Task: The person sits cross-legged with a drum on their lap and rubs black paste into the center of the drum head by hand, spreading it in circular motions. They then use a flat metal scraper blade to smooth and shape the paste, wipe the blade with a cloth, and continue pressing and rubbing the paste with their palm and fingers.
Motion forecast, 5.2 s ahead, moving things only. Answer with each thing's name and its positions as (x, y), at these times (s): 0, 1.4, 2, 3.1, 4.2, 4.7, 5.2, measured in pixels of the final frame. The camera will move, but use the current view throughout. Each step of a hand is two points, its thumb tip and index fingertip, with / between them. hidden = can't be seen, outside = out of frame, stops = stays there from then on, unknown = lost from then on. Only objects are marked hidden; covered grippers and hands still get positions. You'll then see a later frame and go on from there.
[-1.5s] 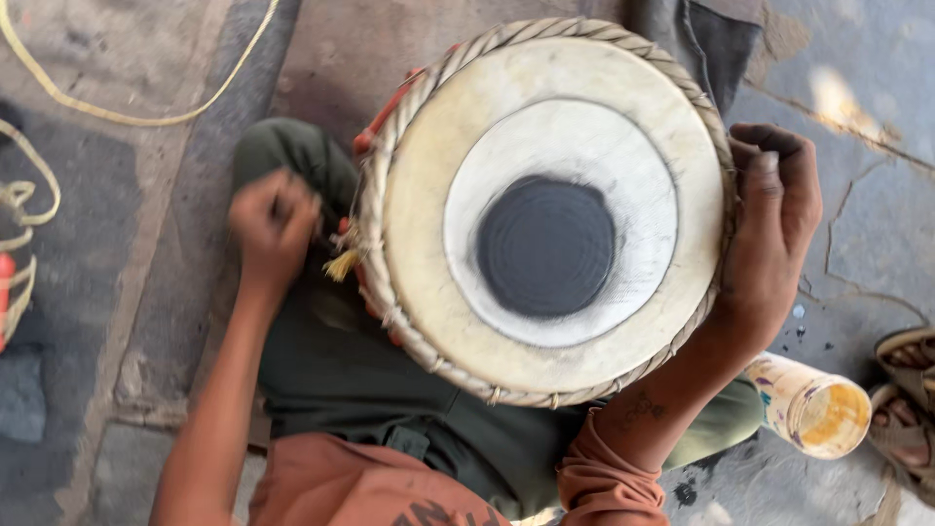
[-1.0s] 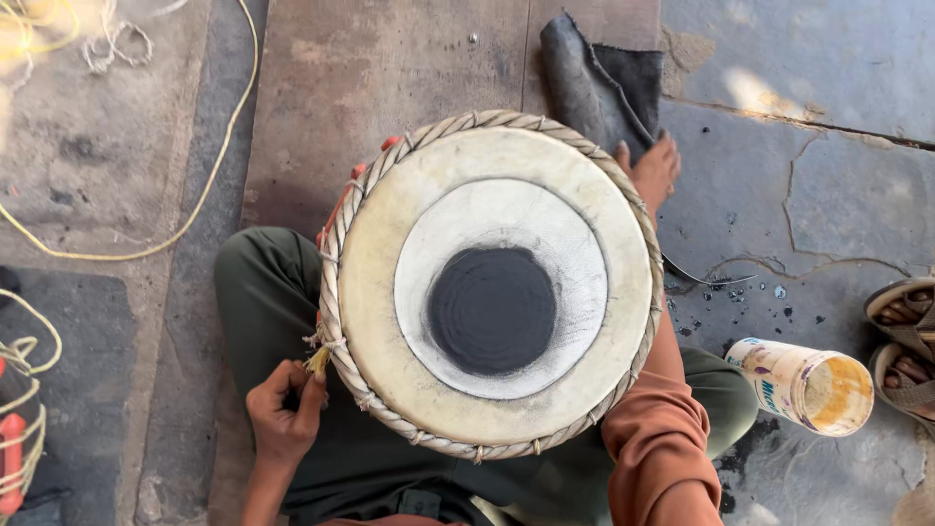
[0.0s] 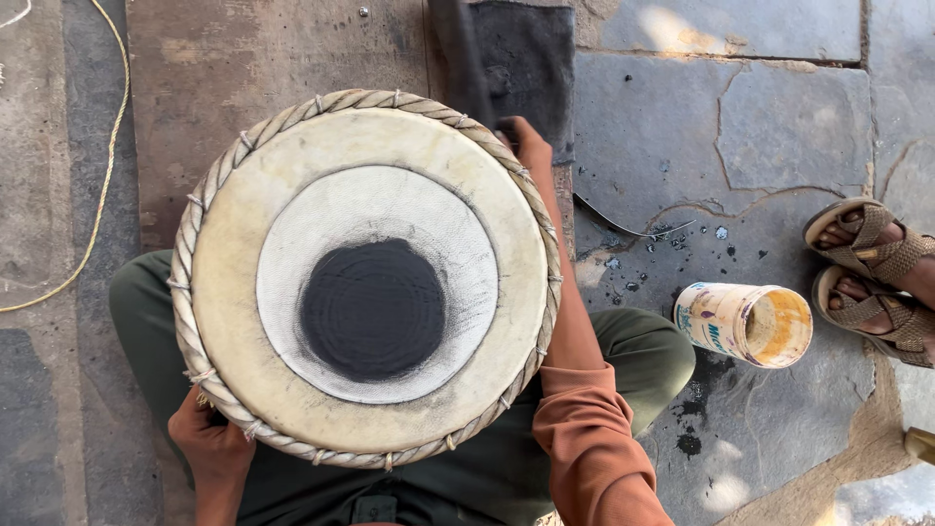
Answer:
rope-laced drum with black center: (367, 278) (379, 283) (382, 280) (397, 274) (408, 282) stops
dark gray cloth: (504, 73) (423, 97) stops
left hand: (240, 382)/(235, 380) (246, 382)/(231, 366) (237, 379)/(232, 370) (163, 388)/(123, 385) (321, 227)/(316, 162) (317, 225)/(318, 166) (312, 224)/(317, 168)
right hand: (501, 130)/(503, 125) (498, 119)/(504, 91) (539, 92)/(549, 72) (491, 373)/(498, 314) (485, 406)/(502, 350) (418, 446)/(448, 388) (427, 403)/(463, 326)

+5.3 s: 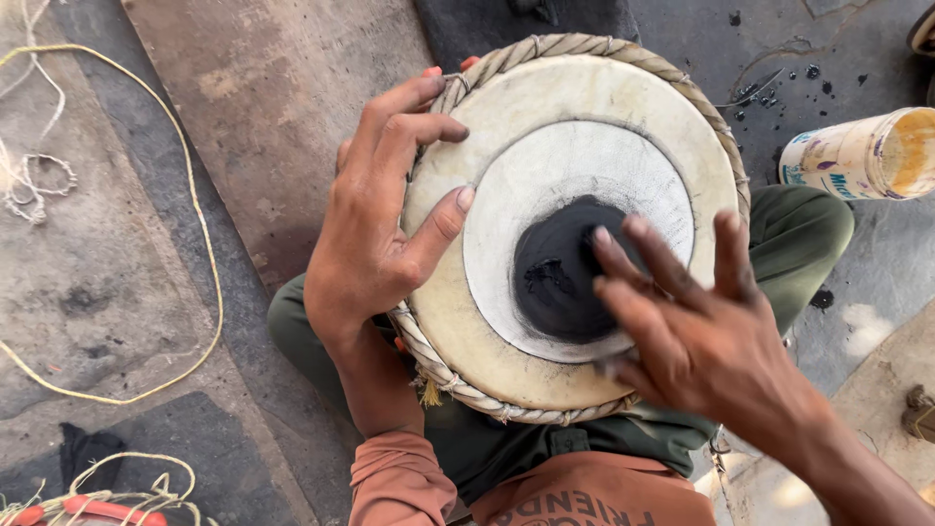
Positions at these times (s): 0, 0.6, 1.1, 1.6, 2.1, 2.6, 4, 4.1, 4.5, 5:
left hand: (464, 198)/(453, 138) (455, 196)/(451, 133) (461, 197)/(454, 138) (464, 196)/(457, 132) (464, 198)/(455, 146) (466, 194)/(455, 140) (491, 189)/(467, 122) (487, 184)/(466, 139) (484, 191)/(467, 159) (480, 193)/(469, 170)
right hand: (600, 358)/(619, 282) (652, 352)/(634, 286) (632, 332)/(634, 304) (665, 290)/(652, 262) (654, 297)/(658, 287) (624, 307)/(608, 300) (626, 319)/(576, 287) (630, 286)/(578, 251) (639, 305)/(602, 256) (630, 322)/(598, 283)

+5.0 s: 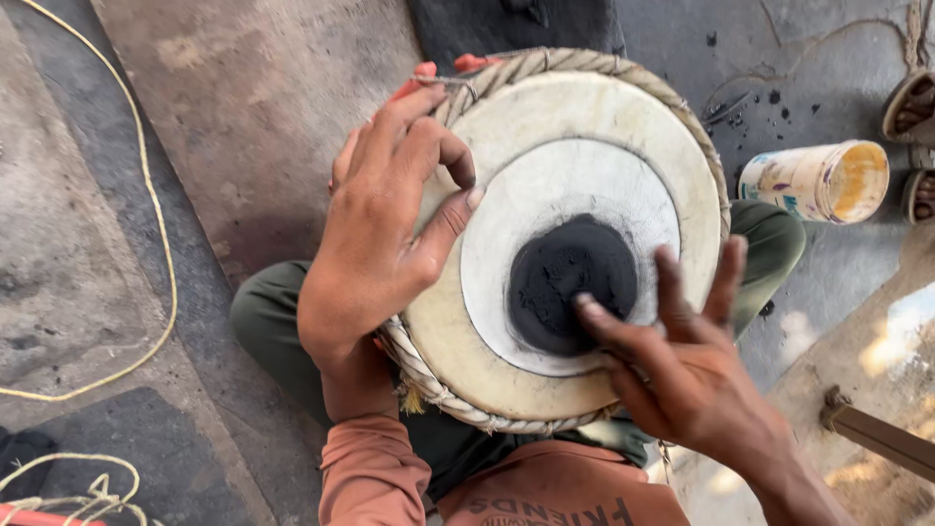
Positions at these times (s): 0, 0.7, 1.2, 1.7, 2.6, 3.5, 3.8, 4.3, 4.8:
left hand: (465, 197)/(457, 174) (463, 201)/(455, 178) (464, 196)/(456, 172) (457, 192)/(445, 175) (453, 196)/(441, 168) (452, 196)/(442, 181) (412, 224)/(374, 192) (492, 244)/(460, 113) (487, 233)/(467, 178)
right hand: (603, 332)/(576, 294) (613, 300)/(588, 253) (586, 309)/(548, 272) (589, 301)/(564, 263) (609, 351)/(585, 332) (600, 304)/(591, 256) (681, 309)/(708, 280) (644, 337)/(631, 306) (605, 334)/(573, 305)

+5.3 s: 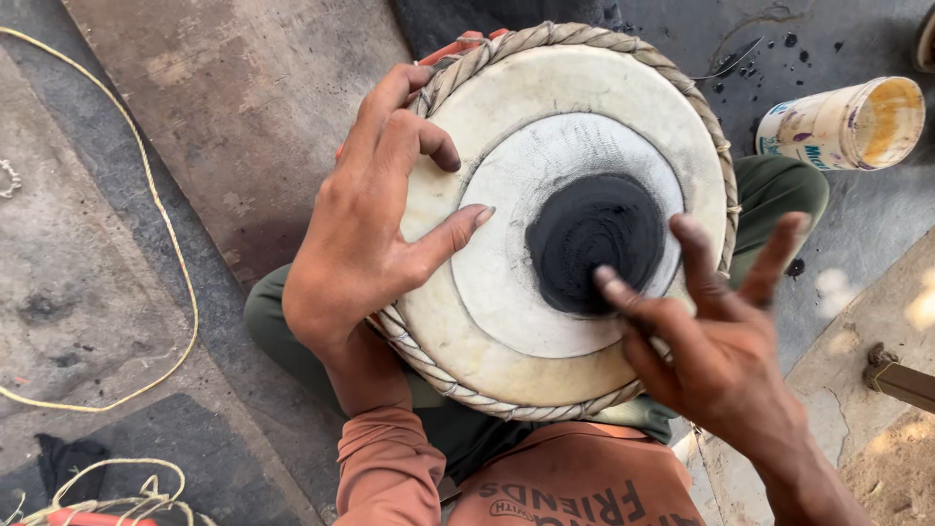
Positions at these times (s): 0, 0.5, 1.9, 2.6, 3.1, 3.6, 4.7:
rope-laced drum with black center: (555, 222) (560, 220) (559, 231) (556, 229) (571, 228) (590, 217) (587, 220)
left hand: (478, 220)/(442, 164) (474, 215)/(439, 173) (471, 212)/(423, 174) (464, 205)/(424, 185) (399, 121)/(348, 85) (514, 213)/(449, 109) (509, 198)/(461, 135)
right hand: (617, 295)/(596, 274) (597, 301)/(568, 275) (603, 324)/(578, 292) (626, 241)/(623, 201) (701, 211)/(703, 155) (637, 276)/(609, 243) (618, 255)/(585, 216)

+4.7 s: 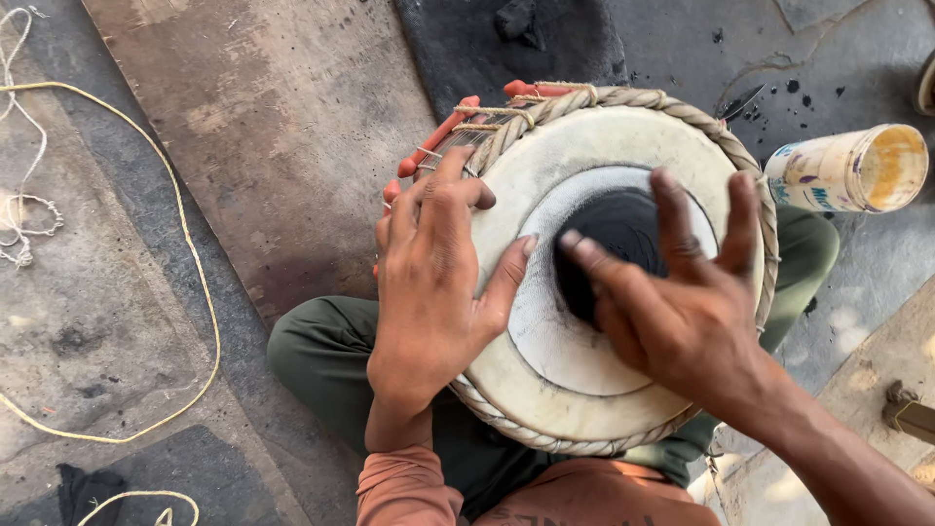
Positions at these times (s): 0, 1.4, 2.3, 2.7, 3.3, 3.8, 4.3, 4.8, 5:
rope-laced drum with black center: (602, 270) (600, 270) (604, 272) (596, 272) (591, 266) (600, 251) stops
left hand: (527, 247)/(483, 191) (521, 249)/(493, 209) (515, 251)/(487, 215) (512, 250)/(482, 213) (452, 232)/(411, 224) (512, 221)/(447, 117) (509, 221)/(471, 152) (503, 206)/(478, 152) (501, 202)/(478, 149)
right hand: (631, 298)/(598, 262) (627, 271)/(595, 236) (619, 272)/(588, 238) (622, 332)/(610, 303) (722, 289)/(771, 251) (639, 341)/(623, 324) (629, 302)/(607, 284) (595, 242)/(590, 219) (646, 246)/(648, 198)

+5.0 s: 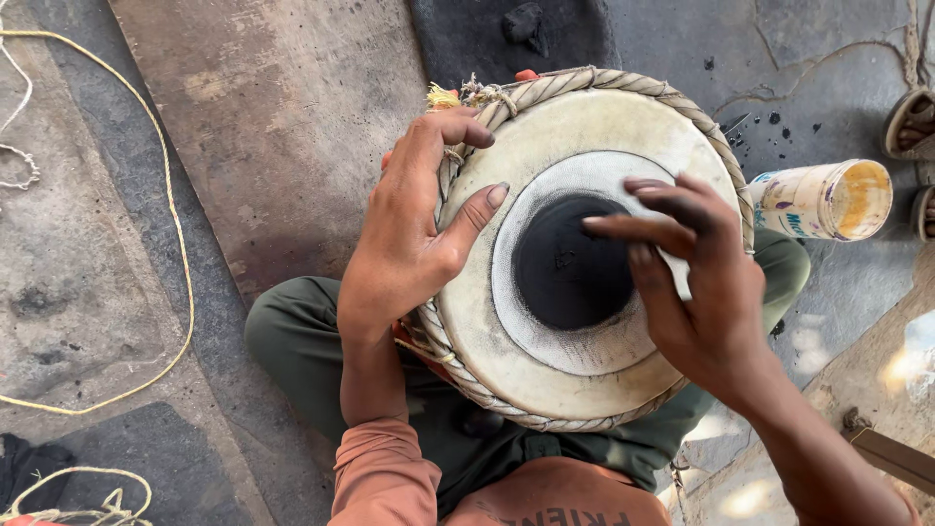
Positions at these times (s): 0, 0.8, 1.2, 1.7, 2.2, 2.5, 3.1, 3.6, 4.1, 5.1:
left hand: (498, 191)/(480, 136) (504, 207)/(480, 157) (506, 204)/(479, 169) (507, 209)/(480, 180) (513, 205)/(486, 182) (511, 207)/(484, 184) (515, 206)/(488, 183) (514, 206)/(487, 183) (512, 208)/(485, 185) (504, 213)/(478, 194)
right hand: (633, 245)/(639, 198) (595, 324)/(566, 292) (631, 309)/(605, 275) (617, 290)/(591, 250) (616, 323)/(588, 291) (610, 265)/(577, 223) (599, 264)/(569, 228) (581, 312)/(550, 278) (599, 343)/(572, 318) (626, 331)/(611, 297)

